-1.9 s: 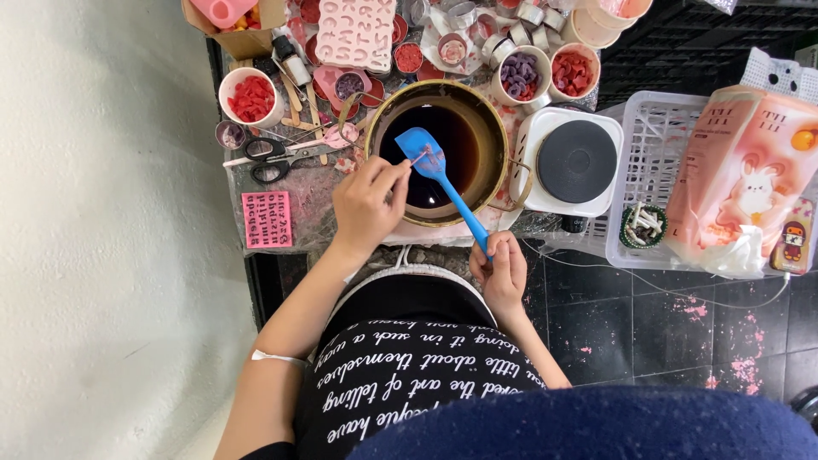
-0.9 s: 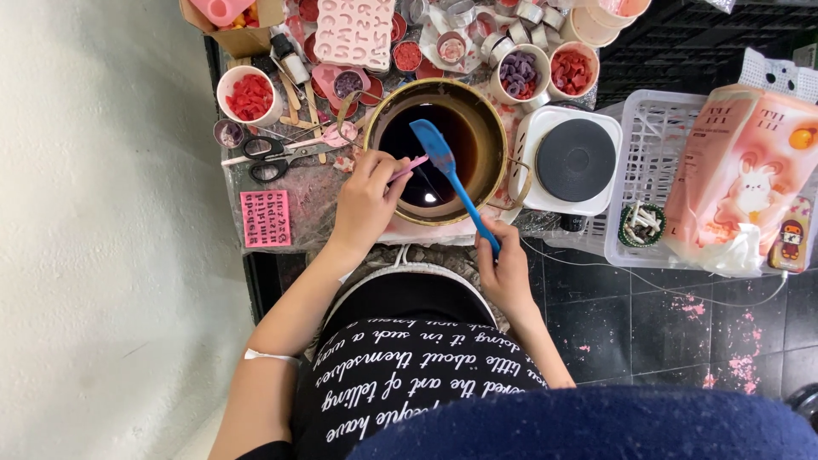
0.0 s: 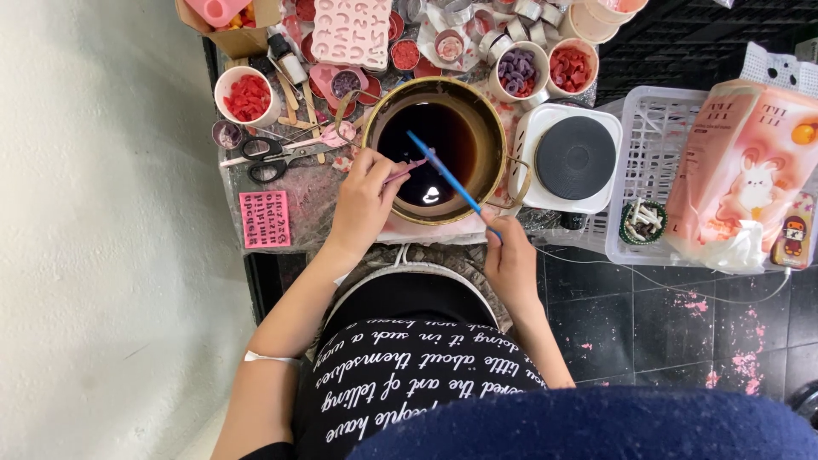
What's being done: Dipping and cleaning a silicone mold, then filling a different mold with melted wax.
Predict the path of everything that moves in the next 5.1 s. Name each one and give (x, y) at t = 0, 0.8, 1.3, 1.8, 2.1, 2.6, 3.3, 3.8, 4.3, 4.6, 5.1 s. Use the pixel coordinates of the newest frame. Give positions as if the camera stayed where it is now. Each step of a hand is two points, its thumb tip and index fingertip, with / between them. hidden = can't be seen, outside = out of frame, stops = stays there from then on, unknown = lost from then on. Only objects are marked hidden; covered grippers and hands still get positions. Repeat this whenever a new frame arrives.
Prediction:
blue silicone spatula: (449, 180) (463, 191) (474, 179) (456, 183) (462, 179) (479, 181) (477, 179) (478, 179) (468, 178) stops
pink tweezers: (408, 167) (401, 165) (408, 168) (412, 167) (413, 165) (414, 165) (417, 160) (418, 150) (424, 157) (416, 166) (422, 151)
left hand: (407, 176)/(398, 170) (407, 170)/(399, 164) (411, 170)/(405, 170) (415, 169)/(407, 173) (414, 170)/(404, 173) (406, 165)/(405, 183) (401, 154)/(406, 192) (404, 149)/(411, 182) (417, 167)/(406, 186) (430, 172)/(398, 189) (413, 161)/(409, 153)
right hand: (489, 232)/(486, 214) (493, 235)/(498, 227) (499, 229)/(503, 216) (487, 233)/(487, 222) (491, 229)/(492, 225) (503, 226)/(508, 216) (491, 231)/(496, 220) (487, 237)/(494, 223) (480, 233)/(488, 217) stops

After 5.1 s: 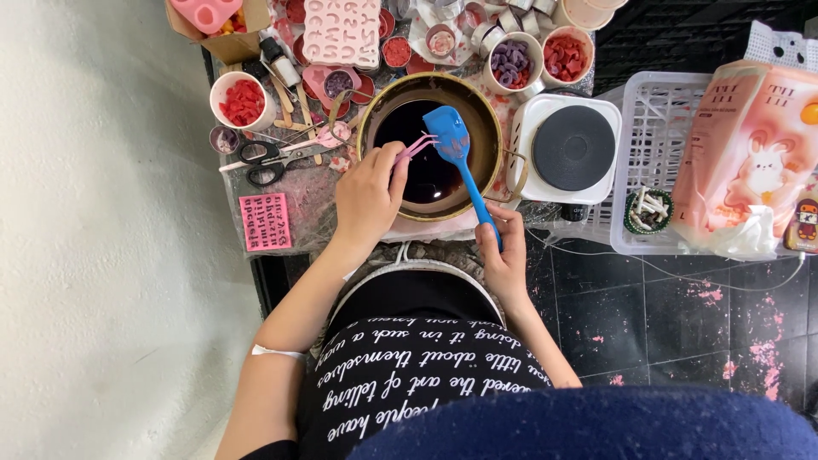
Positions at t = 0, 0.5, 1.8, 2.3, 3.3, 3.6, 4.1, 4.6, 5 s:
blue silicone spatula: (465, 174) (452, 178) (461, 166) (455, 166) (449, 177) (448, 177) (445, 180) stops
pink tweezers: (414, 148) (412, 154) (416, 162) (415, 161) (424, 160) (429, 165) (418, 149) (432, 157) (384, 139)
left hand: (406, 159)/(402, 151) (408, 162)/(400, 153) (422, 164)/(410, 170) (422, 160)/(408, 168) (430, 163)/(417, 169) (432, 166)/(418, 171) (422, 153)/(409, 157) (431, 163)/(418, 166) (390, 141)/(377, 149)
right hand: (484, 228)/(488, 209) (475, 229)/(485, 215) (482, 224)/(481, 210) (475, 224)/(476, 210) (470, 228)/(471, 214) (469, 228)/(473, 211) (469, 229)/(474, 214) (461, 228)/(469, 215) (469, 228)/(474, 209)

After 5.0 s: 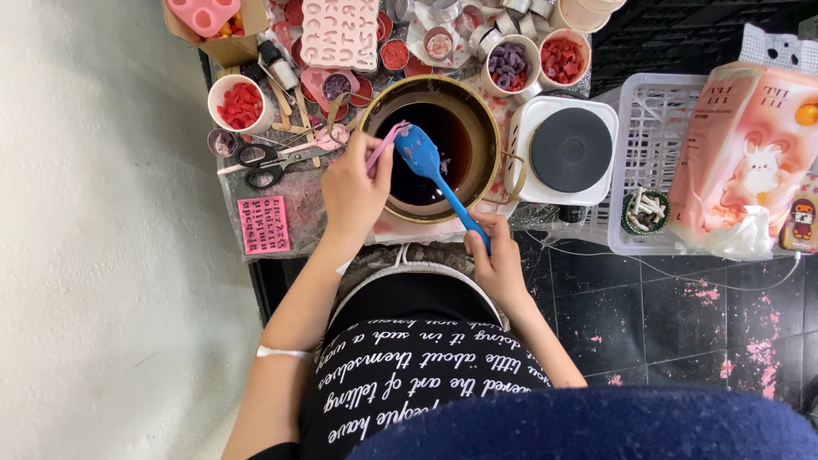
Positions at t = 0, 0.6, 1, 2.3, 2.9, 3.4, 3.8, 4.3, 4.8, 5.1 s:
blue silicone spatula: (442, 185) (449, 190) (465, 183) (463, 177) (459, 177) (450, 187) (450, 190) (449, 190) (449, 188) (446, 184)
pink tweezers: (385, 144) (394, 154) (399, 156) (417, 166) (414, 175) (407, 173) (406, 173) (409, 172) (395, 165) (422, 180)
left hand: (391, 147)/(378, 155) (399, 155)/(389, 163) (404, 159)/(394, 164) (422, 168)/(410, 175) (421, 175)/(409, 182) (414, 172)/(398, 175) (415, 178)/(400, 177) (419, 173)/(403, 174) (402, 167)/(386, 171) (429, 179)/(415, 186)
right hand: (470, 233)/(475, 214) (477, 243)/(473, 225) (479, 244)/(486, 221) (492, 235)/(477, 235) (497, 229)/(474, 234) (489, 232)/(468, 240) (489, 234)/(471, 240) (485, 233)/(470, 241) (483, 231)/(465, 239) (479, 231)/(460, 237)

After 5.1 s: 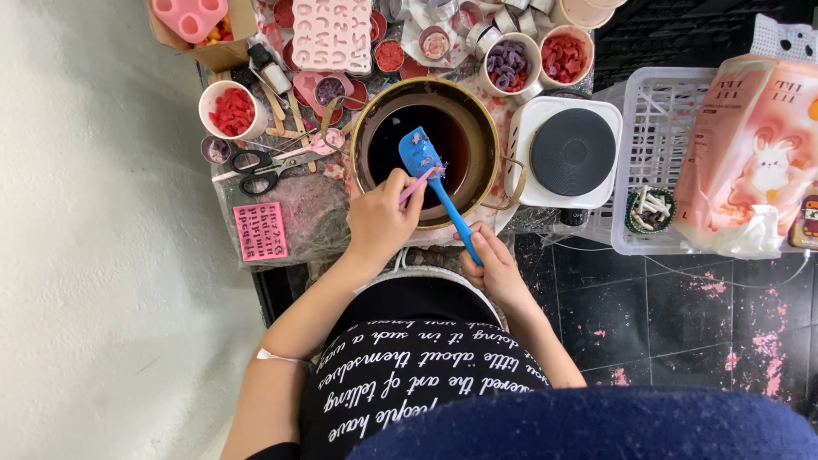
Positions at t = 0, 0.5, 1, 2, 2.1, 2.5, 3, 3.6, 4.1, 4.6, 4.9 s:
blue silicone spatula: (441, 192) (444, 196) (458, 184) (430, 191) stops
pink tweezers: (418, 184) (387, 154) (396, 169) (428, 185) (432, 187) (438, 200) (418, 192) (410, 189) (426, 198) (416, 205) (312, 180)
left hand: (425, 183)/(410, 190) (388, 155)/(377, 164) (395, 167)/(389, 165) (404, 185)/(409, 175) (406, 189)/(409, 176) (409, 199)/(411, 193) (390, 196)/(387, 182) (399, 194)/(396, 178) (412, 203)/(415, 186) (401, 214)/(404, 200) (332, 182)/(331, 168)
right hand: (476, 234)/(457, 240) (479, 237)/(460, 243) (482, 238)/(481, 234) (414, 196)/(416, 189) (419, 196)/(421, 192) (441, 186)/(444, 185) (444, 180)/(441, 177) (449, 181)/(448, 176) (432, 194)/(430, 188) (442, 194)/(442, 189) (467, 178)/(455, 161)

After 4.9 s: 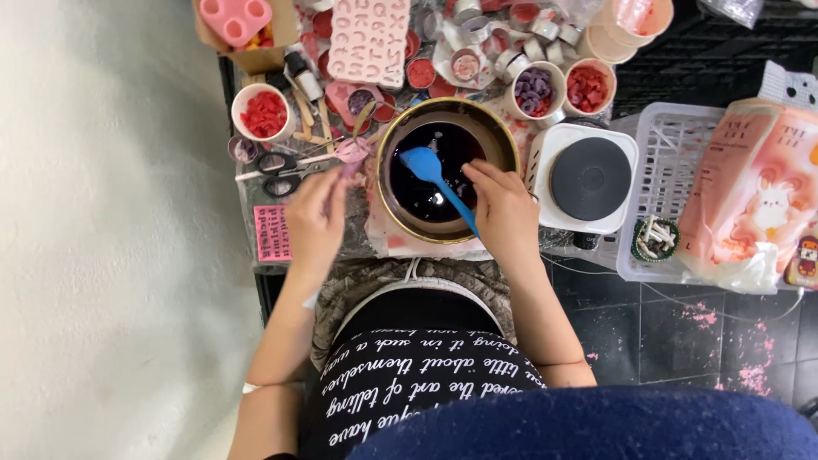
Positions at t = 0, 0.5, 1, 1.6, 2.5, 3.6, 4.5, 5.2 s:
blue silicone spatula: (446, 189) (446, 189) (446, 189) (451, 190) (441, 203) (463, 204) (478, 226) (467, 220)
pink tweezers: (349, 170) (287, 112) (312, 125) (312, 125) (312, 125) (312, 125) (312, 125) hidden
left hand: (346, 183)/(345, 169) (315, 106)/(307, 100) (339, 131)/(332, 115) (375, 192)/(376, 177) (371, 179)/(364, 185) (393, 185)/(375, 193) (391, 227)/(391, 219) (368, 130)/(352, 100)
right hand: (477, 184)/(467, 167) (463, 172)/(471, 177) (490, 210)/(461, 181) (486, 230)/(486, 215) (437, 221)/(441, 217) (462, 208)/(464, 206) (478, 224)/(475, 228) (462, 244)/(468, 239)

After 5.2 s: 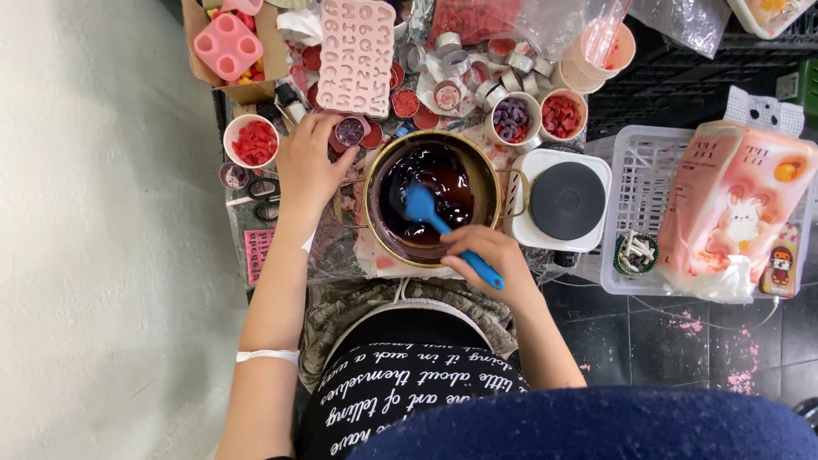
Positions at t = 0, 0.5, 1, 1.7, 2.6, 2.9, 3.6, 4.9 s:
blue silicone spatula: (450, 235) (454, 246) (497, 239) (484, 258) (478, 243) (461, 242) (520, 231) (483, 225)
small tin of purple wax: (349, 132) (308, 75) stops
light pink alphabet silicone mold: (355, 57) (355, 57) (355, 57) (355, 57) (357, 63) (366, 44) (354, 183) (328, 240)
left hand: (354, 150)/(338, 121) (323, 90)/(290, 70) (344, 152)/(319, 110) (357, 154)/(320, 101) (359, 102)/(334, 96) (352, 66)/(335, 54) (313, 191)/(297, 168) (323, 265)/(309, 247)
right hand: (447, 258)/(452, 253) (455, 258)/(455, 252) (511, 232)/(503, 247) (493, 253)/(488, 271) (480, 251)/(480, 258) (457, 262)/(466, 263) (556, 247)/(548, 242) (511, 231)/(505, 231)

